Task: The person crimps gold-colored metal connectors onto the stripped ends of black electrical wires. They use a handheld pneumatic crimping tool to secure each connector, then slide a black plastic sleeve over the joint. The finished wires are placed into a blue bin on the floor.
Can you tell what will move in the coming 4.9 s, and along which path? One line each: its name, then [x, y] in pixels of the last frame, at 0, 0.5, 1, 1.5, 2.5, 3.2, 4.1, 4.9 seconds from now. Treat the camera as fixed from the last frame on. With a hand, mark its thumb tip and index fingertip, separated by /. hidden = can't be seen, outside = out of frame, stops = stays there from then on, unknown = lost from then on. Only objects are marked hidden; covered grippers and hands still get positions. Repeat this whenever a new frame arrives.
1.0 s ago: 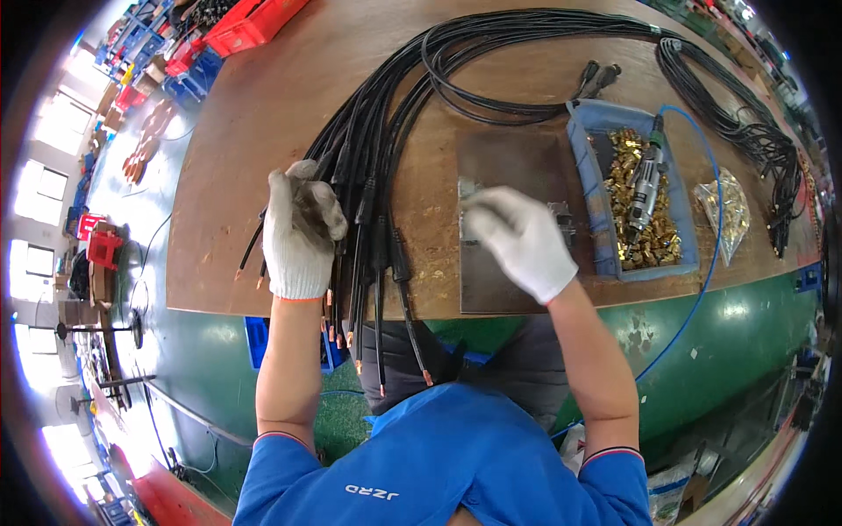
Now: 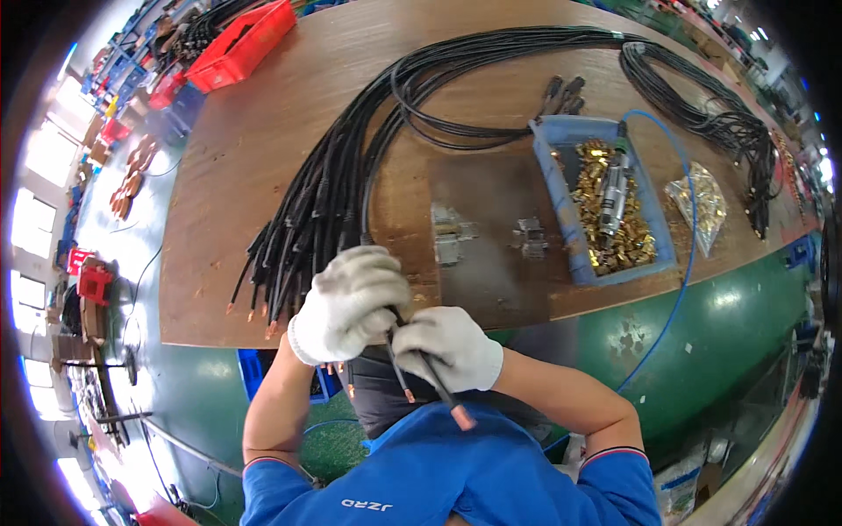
black cable with stripped copper ends: [366, 252] [309, 213] [308, 212] [305, 223] [312, 220] [311, 219] [307, 221] [301, 218]
gold metal connector: hidden hidden hidden hidden [540, 171] [480, 217] [463, 235] [449, 232]
left hand: [397, 316]/[402, 295] [366, 275]/[379, 254] [365, 267]/[375, 248] [412, 265]/[423, 250] [430, 252]/[453, 232] [431, 237]/[457, 209] [441, 248]/[444, 234] [433, 244]/[436, 231]
right hand: [399, 364]/[400, 354] [458, 289]/[449, 278] [444, 280]/[459, 268] [517, 192]/[519, 190] [549, 162]/[545, 150] [498, 211]/[486, 204] [475, 237]/[469, 228] [461, 238]/[456, 227]

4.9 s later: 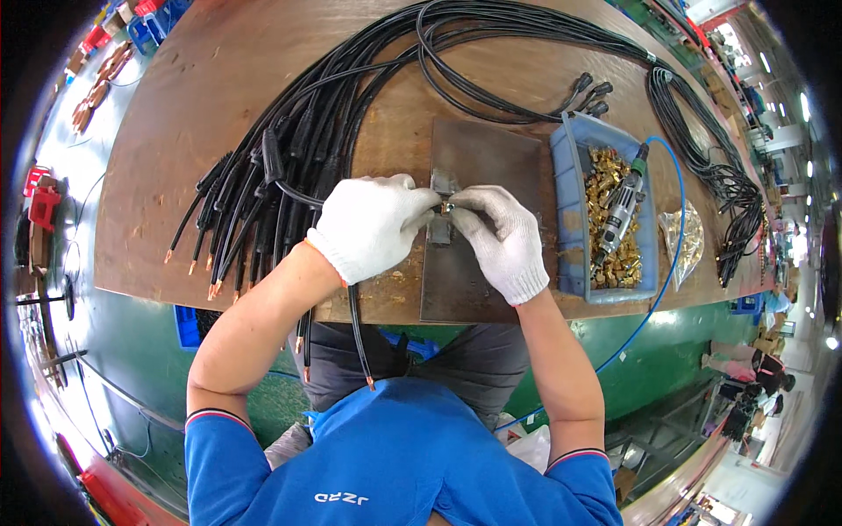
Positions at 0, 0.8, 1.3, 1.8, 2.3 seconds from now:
silver pneumatic tool with blue hose: [622, 206] [622, 206] [629, 200] [701, 220] [557, 143]
right hand: [458, 217]/[454, 203] [451, 197]/[455, 190] [619, 202]/[650, 193] [720, 201]/[707, 178] [518, 132]/[529, 100]

